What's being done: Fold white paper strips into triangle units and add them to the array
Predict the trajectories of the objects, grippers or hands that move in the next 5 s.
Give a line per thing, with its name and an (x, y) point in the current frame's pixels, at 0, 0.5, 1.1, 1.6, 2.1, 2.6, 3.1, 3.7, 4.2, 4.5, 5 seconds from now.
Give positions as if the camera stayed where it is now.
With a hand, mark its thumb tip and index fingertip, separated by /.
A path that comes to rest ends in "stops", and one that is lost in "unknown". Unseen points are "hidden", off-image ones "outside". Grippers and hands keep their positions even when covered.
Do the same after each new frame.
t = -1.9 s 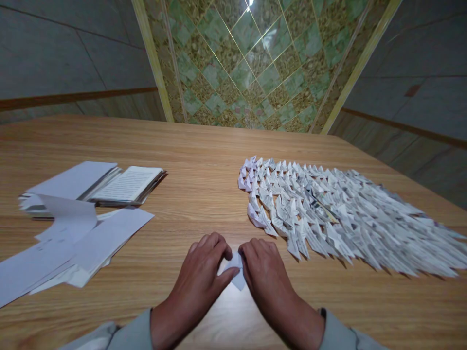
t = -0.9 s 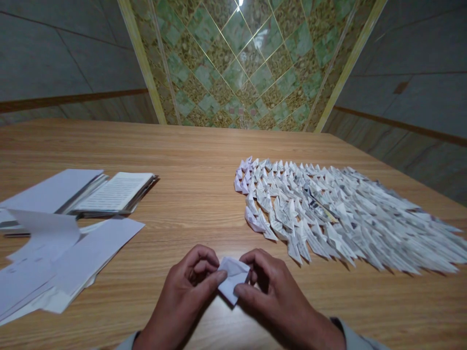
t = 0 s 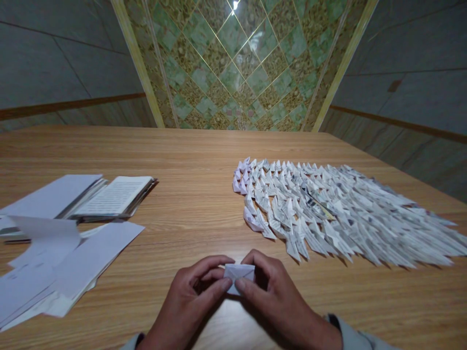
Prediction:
small folded white paper boat: (239, 277) (238, 288) (234, 288) (233, 279) (232, 279) (234, 279) (233, 278) (233, 284) (233, 283) (233, 275) (232, 284)
left hand: (230, 279)/(232, 270) (226, 281)/(231, 289) (220, 290)/(229, 295) (226, 279)/(223, 293) (225, 280)/(221, 287) (230, 283)/(235, 286) (233, 283)/(233, 283) (230, 285)/(229, 301) (229, 275)/(230, 288) (226, 270)/(226, 276) (235, 283)/(232, 293)
right hand: (236, 282)/(241, 285) (235, 287)/(239, 291) (234, 280)/(242, 292) (238, 283)/(238, 287) (241, 283)/(238, 281) (237, 286)/(240, 287) (236, 278)/(238, 286) (231, 288)/(239, 296) (236, 278)/(233, 292) (239, 271)/(235, 288) (236, 281)/(239, 296)

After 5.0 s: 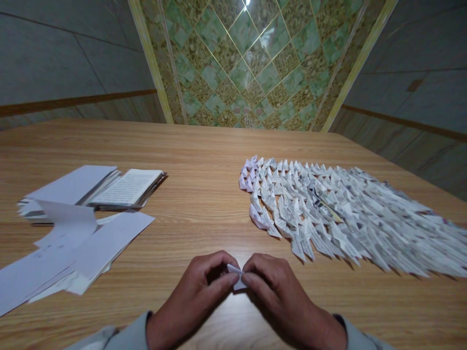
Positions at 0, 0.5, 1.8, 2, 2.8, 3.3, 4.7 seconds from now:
small folded white paper boat: (237, 277) (236, 274) (239, 264) (239, 268) (238, 267) (237, 270) (234, 286)
left hand: (240, 277)/(237, 286) (240, 280)/(231, 294) (235, 265)/(235, 271) (234, 265)/(231, 273) (237, 273)/(237, 273) (236, 275)/(238, 262) (235, 284)/(240, 290)
right hand: (241, 275)/(244, 289) (242, 273)/(247, 287) (240, 276)/(234, 276) (237, 286)/(234, 284) (240, 280)/(232, 266) (243, 283)/(228, 252) (235, 279)/(236, 275)

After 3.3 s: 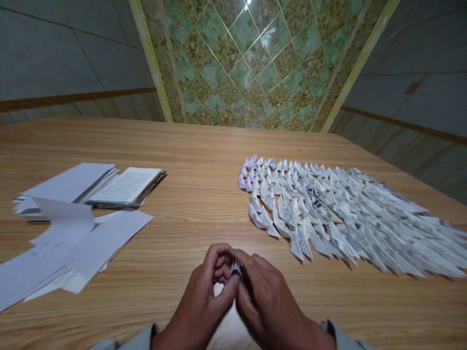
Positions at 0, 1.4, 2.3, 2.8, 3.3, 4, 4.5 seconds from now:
small folded white paper boat: (236, 269) (233, 285) (234, 276) (235, 283) stops
left hand: (235, 274)/(237, 261) (234, 284)/(238, 290) (240, 272)/(240, 277) (239, 276)/(239, 291) (240, 274)/(237, 289) (241, 277)/(236, 293) (239, 277)/(235, 292)
right hand: (241, 282)/(226, 251) (234, 278)/(235, 274) (240, 269)/(245, 277) (239, 272)/(240, 282) stops

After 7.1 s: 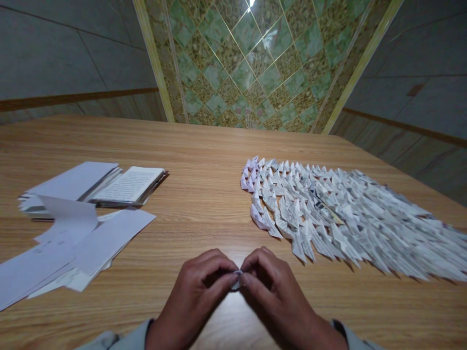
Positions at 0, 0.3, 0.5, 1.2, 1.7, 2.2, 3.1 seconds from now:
small folded white paper boat: (237, 280) (238, 283) (239, 283) (240, 267) (241, 274) (245, 274) (235, 266)
left hand: (239, 274)/(240, 287) (241, 274)/(241, 291) (240, 273)/(240, 293) (229, 257)/(229, 269) (223, 256)/(222, 264) (223, 259)/(223, 266) (238, 267)/(229, 275)
right hand: (240, 275)/(242, 280) (241, 274)/(244, 286) (242, 272)/(244, 286) (260, 253)/(258, 266) (241, 294)/(242, 265) (248, 288)/(251, 285) (250, 272)/(251, 281)

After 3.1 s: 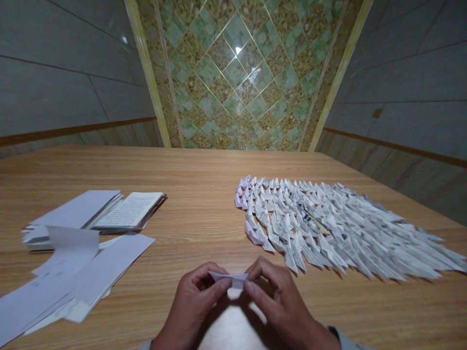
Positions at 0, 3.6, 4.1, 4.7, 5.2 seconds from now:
small folded white paper boat: (232, 280) (240, 190) (243, 180) stops
left hand: (234, 280)/(226, 290) (230, 270)/(235, 273) (200, 235)/(206, 233) (89, 214)/(85, 208) (82, 207)/(77, 202)
right hand: (245, 284)/(247, 294) (228, 185)/(231, 185) (263, 272)/(260, 288) (258, 274)/(257, 291) (257, 276)/(258, 295)

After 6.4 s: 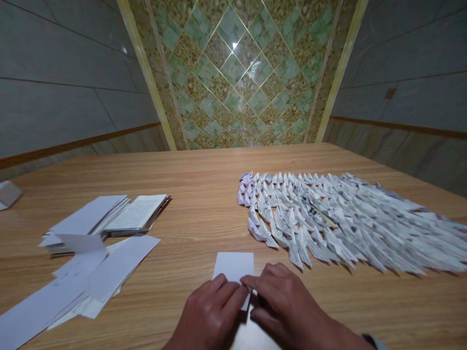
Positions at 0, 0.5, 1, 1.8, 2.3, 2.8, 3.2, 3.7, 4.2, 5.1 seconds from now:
white rectangular paper strip: (233, 277) (236, 279) (240, 287) (244, 282) (245, 285) (244, 283) (247, 282) (249, 285) (248, 283) (234, 264)
left hand: (239, 298)/(250, 301) (228, 304)/(238, 307) (230, 301)/(238, 275) (228, 301)/(236, 277) (236, 323)/(257, 312) (239, 318)/(258, 310) (239, 324)/(259, 308) outside/(235, 315) (243, 299)/(251, 308) (225, 283)/(231, 283)
right hand: (253, 309)/(245, 297) (258, 306)/(261, 315) (254, 298)/(263, 307) (262, 281)/(263, 286) (264, 279)/(262, 286) (264, 274)/(254, 268) (262, 304)/(259, 304) (265, 311)/(260, 305) (253, 306)/(258, 304) (264, 283)/(255, 254)

